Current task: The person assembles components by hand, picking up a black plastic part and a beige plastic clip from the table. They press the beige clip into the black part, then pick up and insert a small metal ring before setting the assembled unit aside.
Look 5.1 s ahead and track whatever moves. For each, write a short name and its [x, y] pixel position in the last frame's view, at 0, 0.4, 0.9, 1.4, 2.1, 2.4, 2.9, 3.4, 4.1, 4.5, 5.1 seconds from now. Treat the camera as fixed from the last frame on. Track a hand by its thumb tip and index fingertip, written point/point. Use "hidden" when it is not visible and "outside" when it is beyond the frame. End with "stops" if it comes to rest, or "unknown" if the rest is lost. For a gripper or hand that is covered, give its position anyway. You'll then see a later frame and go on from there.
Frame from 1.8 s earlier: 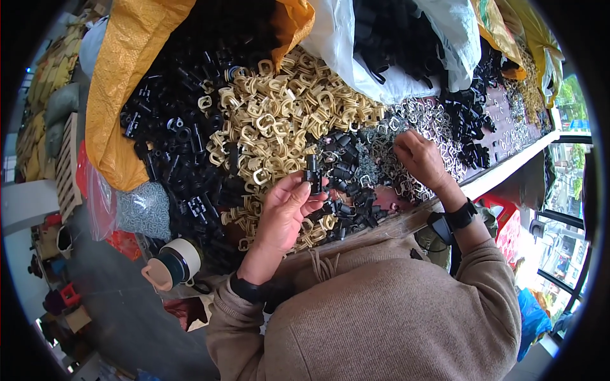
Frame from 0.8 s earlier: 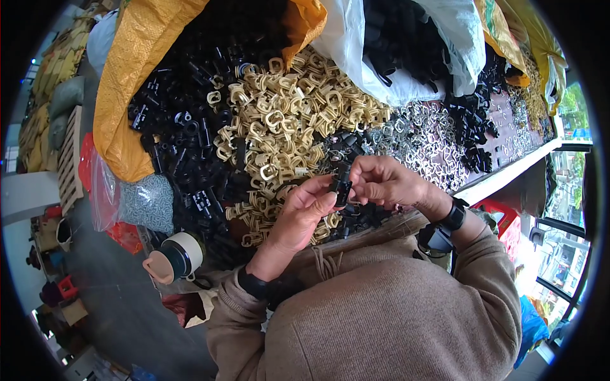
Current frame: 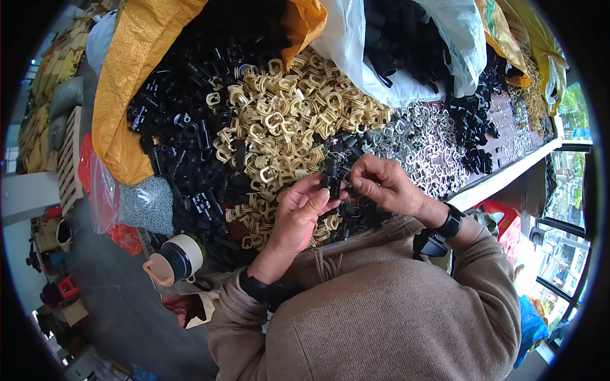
black plastic lock core: [332, 180] [337, 182] [339, 183] [340, 184] [339, 185] [339, 184] [338, 184] [337, 184] [340, 187] [335, 185] [340, 189]
left hand: [323, 192]/[328, 175] [327, 194]/[333, 179] [329, 194]/[338, 179] [330, 194]/[339, 184] [335, 196]/[341, 189] [334, 195]/[342, 187] [329, 194]/[341, 187] [335, 195]/[341, 185] [335, 199]/[342, 183] [329, 195]/[338, 182] [331, 199]/[342, 190]
right hand: [355, 185]/[359, 185] [351, 196]/[354, 189] [352, 197]/[355, 189] [351, 204]/[353, 193] [349, 207]/[353, 199] [348, 205]/[351, 195] [348, 200]/[352, 192] [349, 201]/[351, 192] [346, 204]/[351, 185] [378, 186]/[382, 172] [422, 164]/[426, 156]

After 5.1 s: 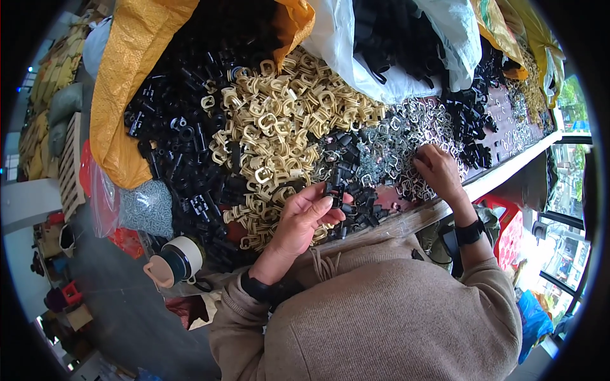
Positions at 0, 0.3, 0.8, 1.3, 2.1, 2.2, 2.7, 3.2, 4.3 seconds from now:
beige plastic clip: hidden hidden hidden hidden [350, 125] [352, 128] [352, 167] [341, 199] [341, 196]
right hand: [420, 160]/[423, 152] [417, 160]/[420, 155] [402, 162]/[404, 159] [385, 159]/[385, 151] [358, 138]/[357, 126] [357, 135]/[357, 121] [359, 164]/[356, 164] [352, 195]/[351, 193] [349, 192]/[350, 190]

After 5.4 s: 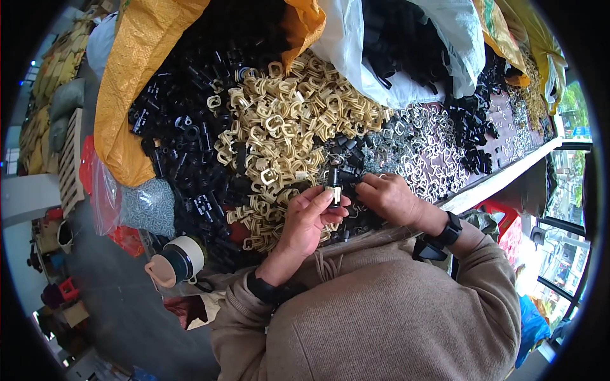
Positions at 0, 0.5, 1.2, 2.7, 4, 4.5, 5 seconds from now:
black plastic lock core: [335, 183] [336, 183] hidden hidden [341, 193] [344, 198] [344, 197]
beige plastic clip: [335, 194] [339, 194] hidden hidden [338, 198] [340, 204] [345, 202]
small black plastic button: [355, 185] [356, 193] [349, 198] [344, 193] [347, 200] hidden hidden
right hand: [366, 198]/[366, 192] [364, 193]/[362, 193] [353, 198]/[353, 200] [348, 204]/[347, 186] [349, 213]/[347, 191] [359, 208]/[357, 186] [419, 85]/[426, 72]

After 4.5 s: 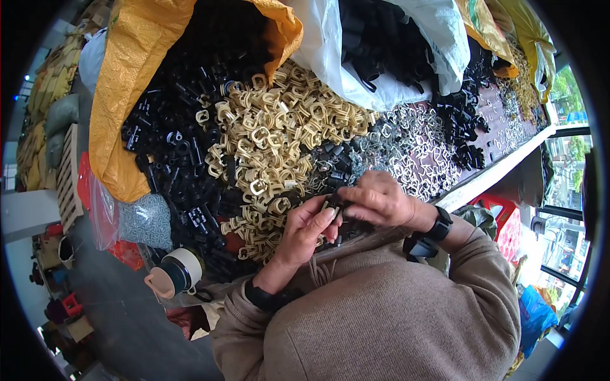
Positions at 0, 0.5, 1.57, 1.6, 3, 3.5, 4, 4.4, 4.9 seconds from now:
black plastic lock core: [334, 204] [334, 203] [328, 202] [327, 203] [336, 231] [335, 224] [340, 236] [337, 220] hidden
beige plastic clip: [330, 210] [335, 207] [324, 207] [323, 209] [326, 229] [324, 222] [336, 234] [333, 216] hidden
black plastic tubular housing: hidden hidden [343, 228] [341, 232] [372, 221] [368, 216] [368, 238] [360, 219] [355, 217]
left hand: [329, 210]/[340, 204] [333, 209]/[337, 192] [324, 213]/[325, 199] [322, 213]/[322, 199] [329, 234]/[332, 220] [323, 226]/[324, 216] [341, 241]/[337, 225] [337, 219]/[337, 209] [334, 214]/[333, 200]
right hand: [350, 212]/[345, 191] [406, 85]/[412, 72] [364, 223]/[348, 205] [363, 230]/[347, 211] [371, 212]/[334, 188] [355, 209]/[337, 204] [357, 211]/[334, 209] [350, 183]/[334, 195] [362, 175]/[327, 183]

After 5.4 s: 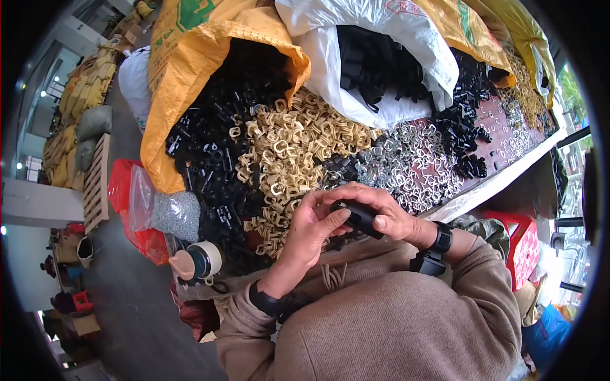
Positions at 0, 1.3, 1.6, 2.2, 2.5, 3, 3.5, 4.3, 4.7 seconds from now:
black plastic tubular housing: [361, 218] [363, 222] [403, 202] hidden hidden hidden hidden hidden hidden
black plastic lock core: hidden hidden hidden [252, 200] [252, 200] [249, 201] [245, 207] [312, 211] [336, 201]
small metal spring: hidden hidden hidden hidden hidden [351, 198] [366, 201] [340, 211] hidden
left hand: [347, 212]/[337, 195] [347, 177]/[355, 169] [291, 191]/[284, 177] [247, 209]/[239, 197] [250, 209]/[242, 196] [251, 209]/[241, 198] [251, 213]/[236, 201] [300, 203]/[318, 196] [324, 207]/[334, 202]
right hand: [386, 225]/[332, 195] [369, 196]/[337, 207] [424, 176]/[388, 198] [472, 226]/[474, 224] [381, 220]/[376, 214] [363, 215]/[362, 211] [369, 202]/[370, 207] [346, 217]/[348, 210] [342, 219]/[342, 211]

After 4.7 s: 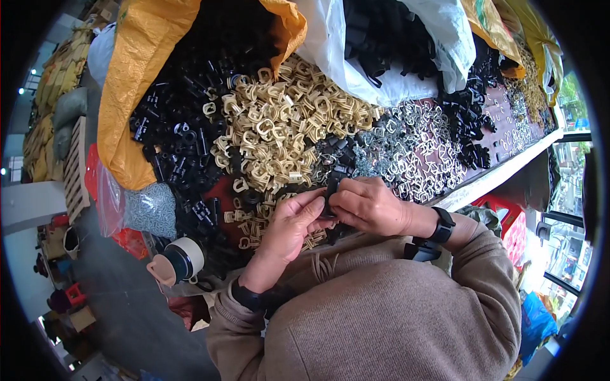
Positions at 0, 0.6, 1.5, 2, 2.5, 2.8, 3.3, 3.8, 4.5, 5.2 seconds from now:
black plastic lock core: [332, 191] [346, 205] [334, 201] [334, 194] [338, 198] [337, 207] [333, 192] [339, 206] [288, 201] [311, 186]
small metal ring: hidden hidden [412, 158] [347, 185] [348, 197] [347, 207] hidden hidden hidden hidden
beige plastic clip: hidden hidden hidden hidden hidden hidden hidden hidden [305, 174] [334, 196]
left hand: [318, 199]/[328, 191] [338, 218]/[344, 201] [326, 209]/[332, 192] [323, 208]/[333, 186] [327, 215]/[333, 190] [324, 219]/[337, 197] [324, 201]/[333, 187] [334, 216]/[341, 204] [284, 213]/[293, 202] [305, 197]/[315, 186]
right hand: [338, 213]/[339, 204] [354, 225]/[354, 216] [417, 162]/[415, 156] [357, 194]/[348, 177] [356, 201]/[349, 185] [355, 206]/[353, 204] [347, 201]/[350, 196] [351, 217]/[354, 214] [322, 186]/[312, 179] [326, 188]/[332, 186]

